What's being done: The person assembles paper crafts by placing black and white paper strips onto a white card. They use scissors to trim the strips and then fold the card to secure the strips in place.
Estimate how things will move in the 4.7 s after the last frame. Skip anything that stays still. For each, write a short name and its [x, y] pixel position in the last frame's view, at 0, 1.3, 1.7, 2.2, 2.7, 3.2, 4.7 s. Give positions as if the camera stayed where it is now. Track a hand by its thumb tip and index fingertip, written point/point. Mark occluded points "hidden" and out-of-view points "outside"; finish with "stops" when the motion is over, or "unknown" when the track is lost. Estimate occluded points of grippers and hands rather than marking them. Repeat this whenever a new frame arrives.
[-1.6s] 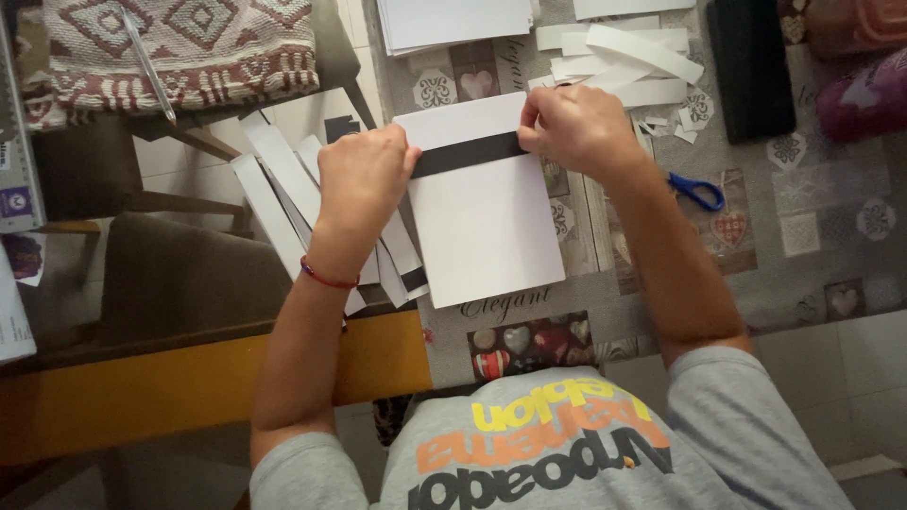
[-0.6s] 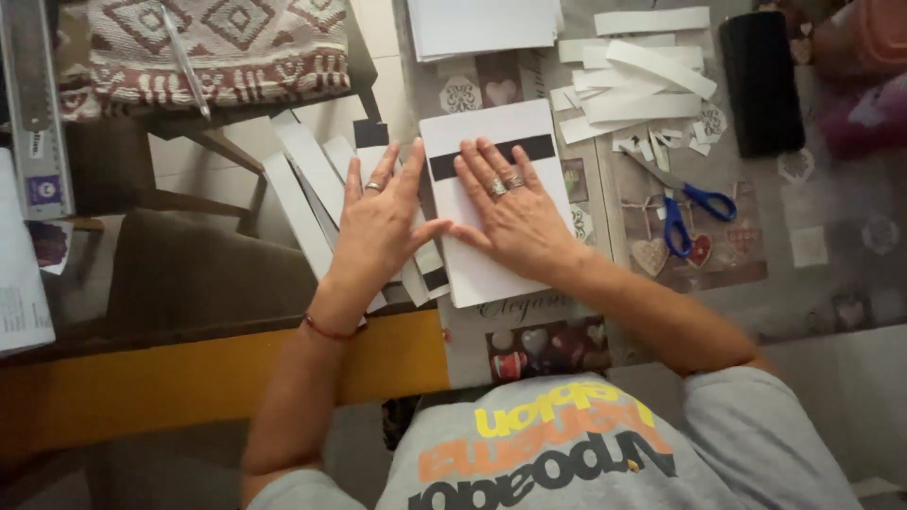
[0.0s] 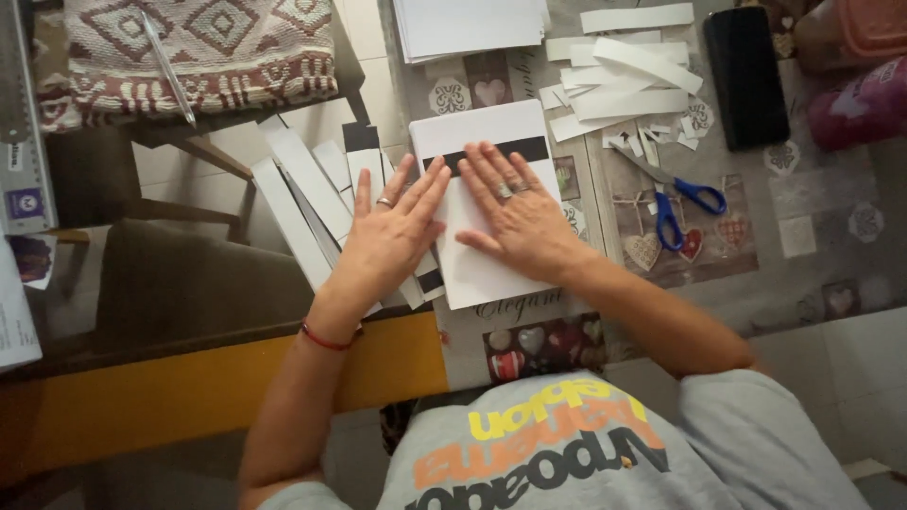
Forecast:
black paper strip: [488, 157] [488, 157] [486, 164] [483, 183] [483, 192] hidden hidden
white card: [493, 207] [493, 206] [496, 207] [498, 223] [495, 224] outside [472, 40]
left hand: [441, 226]/[448, 169] [446, 223]/[436, 173] [439, 211]/[433, 168] [410, 197]/[413, 163] [411, 196]/[411, 164] [372, 182]/[368, 146] [358, 201]/[294, 122]
right hand: [453, 235]/[460, 163] [515, 303]/[499, 238] [536, 270]/[512, 256] [550, 279]/[532, 271] [553, 291]/[530, 285] [566, 19]/[560, 1] [394, 105]/[392, 94]

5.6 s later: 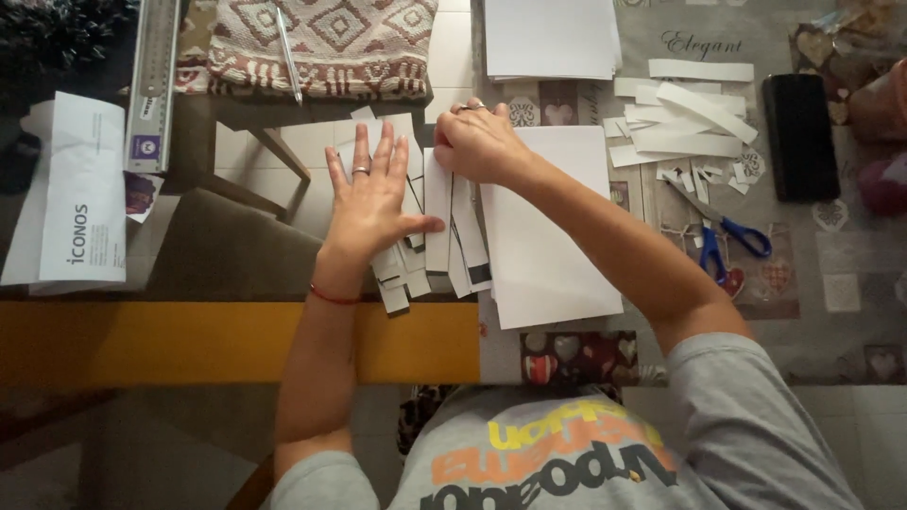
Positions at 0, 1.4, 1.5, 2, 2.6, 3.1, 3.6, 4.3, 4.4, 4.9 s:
black adhesive strip with white backing: [438, 210] [554, 194] [555, 196] [565, 195] [567, 186] [567, 180] [564, 178] [566, 176] [569, 172] [640, 192]
left hand: [452, 228]/[403, 141] [472, 175]/[474, 165] [484, 189]/[483, 162] [509, 232]/[491, 155] [511, 222]/[494, 154] [505, 213]/[494, 148] [506, 209]/[494, 148] [506, 207]/[496, 149] [513, 201]/[502, 145] [623, 201]/[622, 181]
right hand: [434, 156]/[444, 149] [609, 183]/[602, 178] [612, 184]/[604, 178] [633, 181]/[617, 172] [637, 184]/[623, 175] [630, 186]/[621, 181] [619, 175]/[623, 172] [617, 177]/[625, 170] [626, 173]/[638, 167] [694, 203]/[694, 202]

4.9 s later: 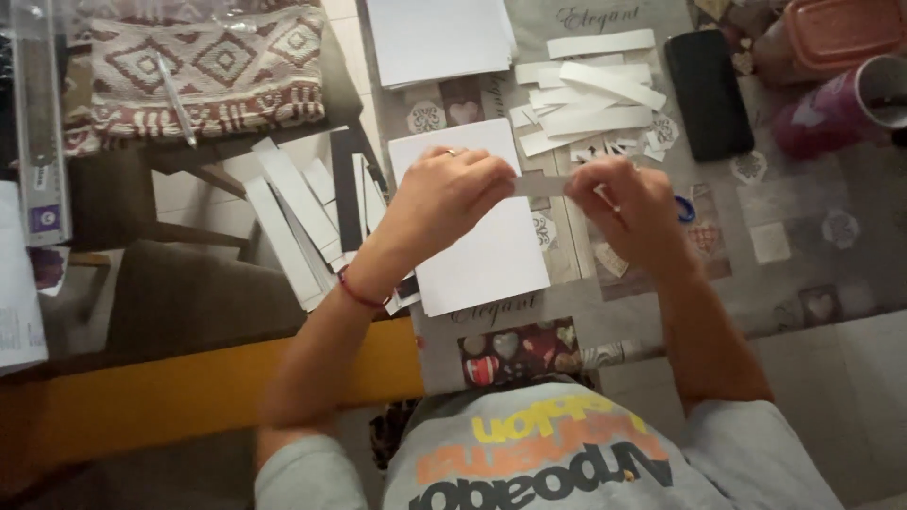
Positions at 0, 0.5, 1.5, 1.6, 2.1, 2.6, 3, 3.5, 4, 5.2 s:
black adhesive strip with white backing: [516, 186] [508, 148] [554, 156] [557, 155] [559, 162] [562, 167] [560, 168] [560, 169] [561, 170] [553, 158]
blue-handled scissors: [677, 207] [636, 194] [676, 193] [686, 201] [606, 222] [604, 217] [605, 217] [607, 217] [607, 217] [659, 173]
left hand: [516, 192]/[512, 172] [523, 154]/[513, 153] [550, 157]/[538, 166] [551, 155]/[540, 166] [552, 158]/[540, 167] [557, 165]/[545, 172] [559, 165]/[544, 172] [558, 165]/[544, 176] [559, 166]/[546, 177] [553, 156]/[543, 158]
right hand: [580, 185]/[579, 184] [659, 215]/[665, 191] [678, 232]/[695, 207] [657, 240]/[670, 210] [581, 272]/[584, 248] [579, 265]/[583, 250] [575, 262]/[582, 252] [575, 258]/[582, 253] [574, 257]/[583, 254] [644, 220]/[660, 197]

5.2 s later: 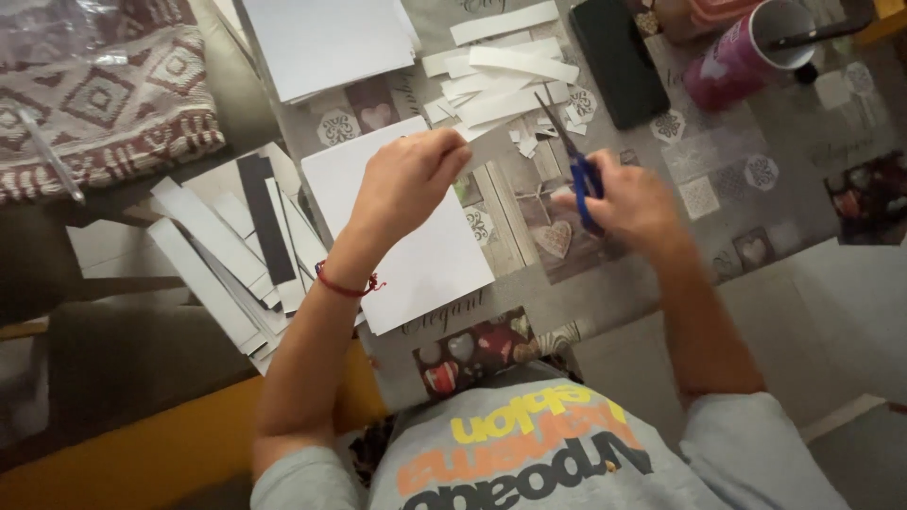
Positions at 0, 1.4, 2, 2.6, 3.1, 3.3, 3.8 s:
black adhesive strip with white backing: [468, 156] [384, 185] [440, 132] [440, 122] stops
left hand: [466, 154]/[459, 157] [404, 165]/[407, 170] [445, 158]/[439, 114] [470, 187]/[436, 107] [474, 191]/[438, 111] stops
right hand: [573, 203]/[586, 176] [436, 148]/[438, 150] [442, 121]/[459, 108] [440, 131]/[442, 114] stops

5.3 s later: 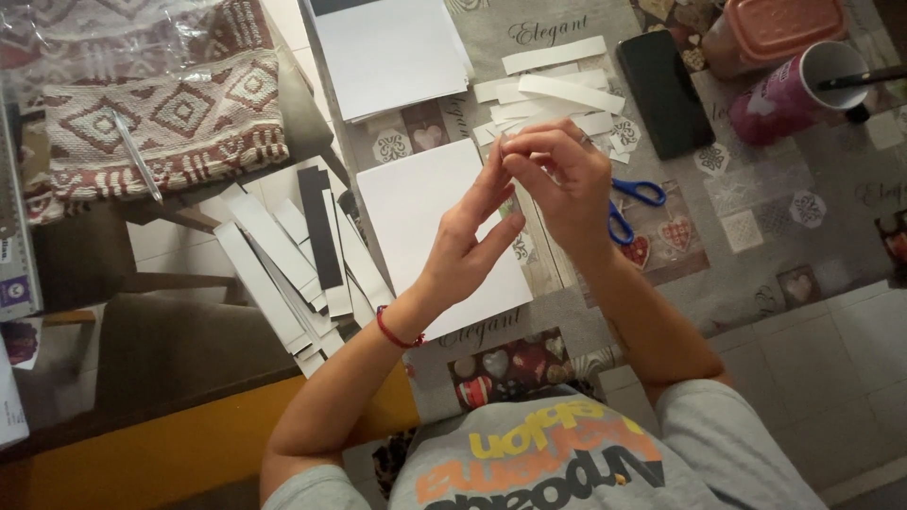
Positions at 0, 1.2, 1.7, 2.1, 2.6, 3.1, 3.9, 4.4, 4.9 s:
black adhesive strip with white backing: [500, 149] [501, 148] [503, 150] [501, 151] [501, 151] [504, 150] [499, 160] [463, 137] [427, 163]
white backing paper strip: hidden hidden hidden hidden hidden hidden hidden [555, 109] [549, 140]
left hand: [525, 217]/[500, 142] [525, 218]/[503, 144] [526, 220]/[503, 145] [525, 224]/[504, 146] [525, 223]/[504, 145] [528, 224]/[505, 146] [501, 195]/[497, 151] [422, 157]/[423, 156] [400, 176]/[407, 168]
right hand: [507, 155]/[507, 142] [504, 160]/[508, 140] [503, 158]/[507, 140] [514, 154]/[508, 143] [506, 156]/[506, 141] [511, 148]/[511, 142] [499, 171]/[501, 171] [603, 92]/[598, 100] [610, 86]/[603, 69]

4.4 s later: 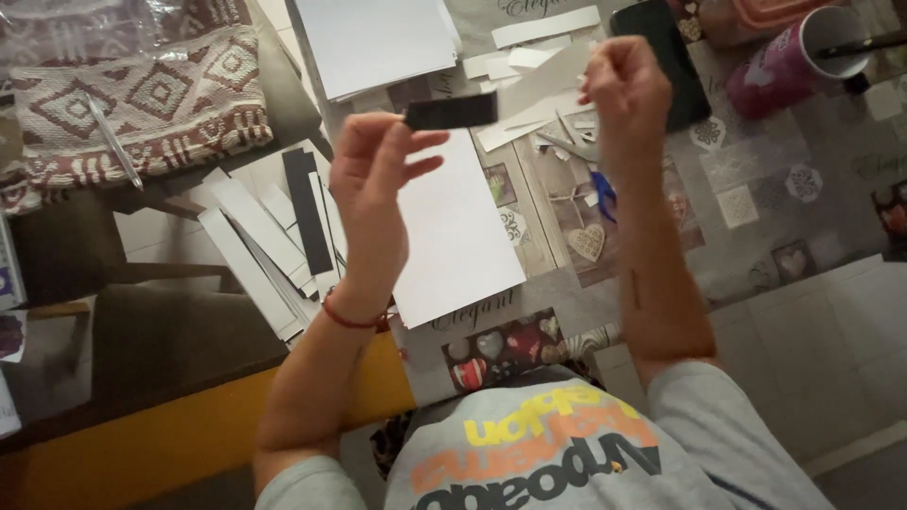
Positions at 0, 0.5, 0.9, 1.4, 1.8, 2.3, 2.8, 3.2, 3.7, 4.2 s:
black adhesive strip with white backing: [448, 112] [409, 140] [452, 224] [442, 249] [445, 229] [414, 186] [408, 188] [402, 182] [401, 175] [406, 171]
white backing paper strip: [546, 82] [539, 115] stops
left hand: [405, 134]/[407, 134] [381, 154]/[388, 145] [410, 249]/[425, 247] [405, 268]/[412, 275] [386, 261]/[397, 266] [345, 212]/[369, 196] [356, 216]/[356, 204] [349, 207]/[347, 199] [351, 209]/[350, 196] [349, 208]/[342, 188]
right hand: [595, 64]/[589, 72] [603, 58]/[596, 40] [488, 158]/[478, 175] [468, 191]/[451, 199] [492, 194]/[480, 199] [479, 170]/[473, 163] [468, 171]/[456, 165] [471, 161]/[457, 153] [471, 155]/[457, 144] [477, 152]/[466, 133]

